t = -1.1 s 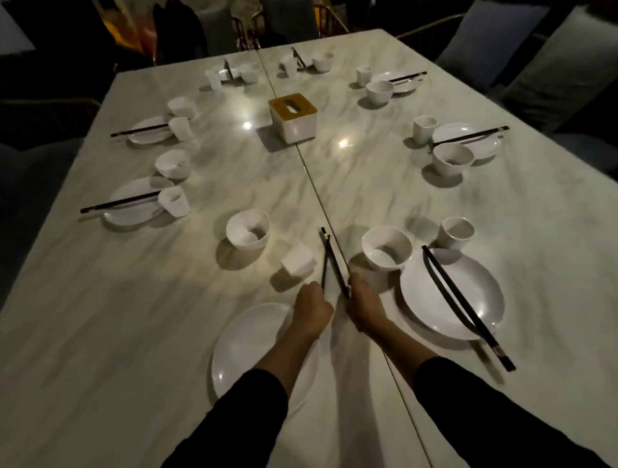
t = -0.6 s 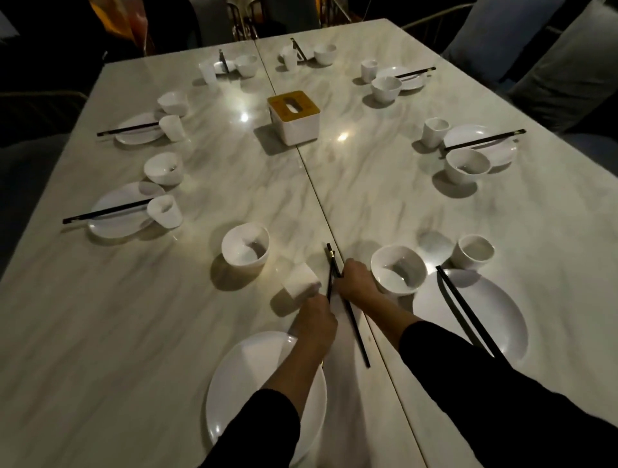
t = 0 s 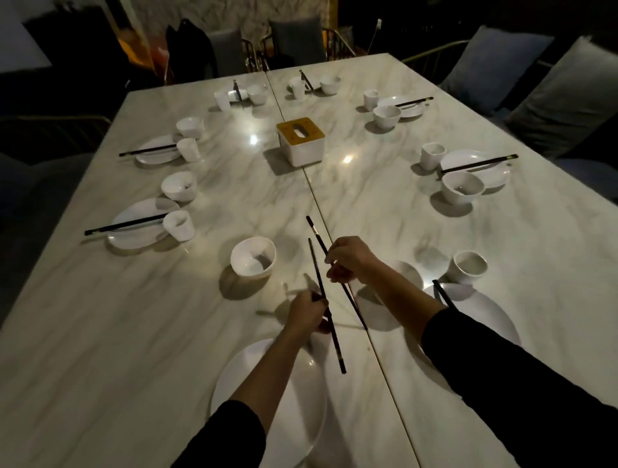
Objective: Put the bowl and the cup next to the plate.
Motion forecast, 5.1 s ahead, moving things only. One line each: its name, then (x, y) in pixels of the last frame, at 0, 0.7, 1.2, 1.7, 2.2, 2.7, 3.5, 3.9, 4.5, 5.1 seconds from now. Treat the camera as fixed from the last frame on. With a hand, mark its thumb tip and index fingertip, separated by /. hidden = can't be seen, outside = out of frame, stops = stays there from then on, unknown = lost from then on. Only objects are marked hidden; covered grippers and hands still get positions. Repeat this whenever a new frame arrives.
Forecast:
black chopstick: (326, 305) (274, 373) (273, 407) (279, 401) (280, 399) (294, 382) stops
black chopstick: (337, 273) (314, 357) (284, 396) (283, 402) (284, 399) (298, 382) stops
small white bowl: (253, 258) (253, 258) (253, 258) (253, 258) (253, 258) (253, 258) (253, 258) (253, 258) (253, 259) (245, 288)
round white plate: (269, 403) (269, 403) (269, 403) (269, 403) (269, 403) (269, 403) (281, 385) (288, 369) stops
left hand: (325, 301)/(325, 301) (264, 398)/(266, 384) (262, 442)/(263, 424) (269, 429)/(269, 417) (270, 430)/(271, 417) (223, 406)/(216, 386) (219, 388)/(229, 376) (229, 373)/(238, 365) (242, 276)/(235, 280) (232, 304)/(228, 299)
right hand: (331, 264)/(330, 262) (306, 392)/(311, 382) (281, 427)/(283, 424) (282, 432)/(285, 426) (283, 428)/(286, 424) (298, 379)/(301, 385) (285, 285)/(301, 289) (291, 303)/(320, 282) (296, 314)/(320, 290) (302, 316)/(315, 290)

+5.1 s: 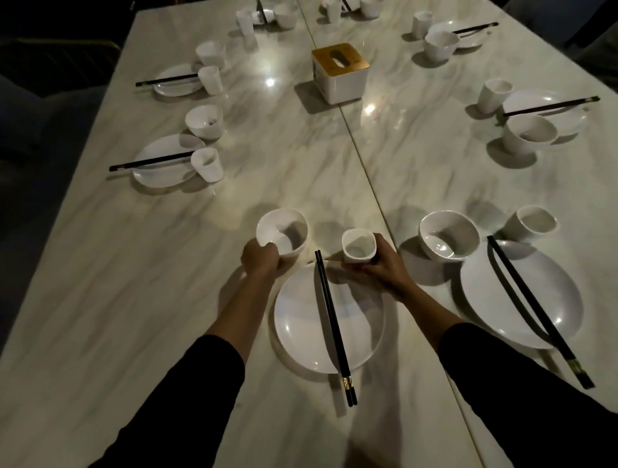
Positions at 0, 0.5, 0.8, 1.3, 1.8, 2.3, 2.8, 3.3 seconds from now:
small white bowl: (282, 234) (280, 252) stops
left hand: (271, 249)/(264, 244) (275, 271)/(269, 260) (278, 314)/(278, 312) (274, 308)/(279, 308) (275, 311)/(275, 304) (325, 329)/(324, 318) (326, 334)/(322, 314) (328, 336)/(325, 316)
right hand: (345, 265)/(358, 240) (348, 269)/(358, 240) (347, 270)/(357, 239) (349, 270)/(358, 240) (349, 272)/(370, 234) (339, 324)/(342, 315) (343, 332)/(338, 316) (342, 333)/(338, 315)

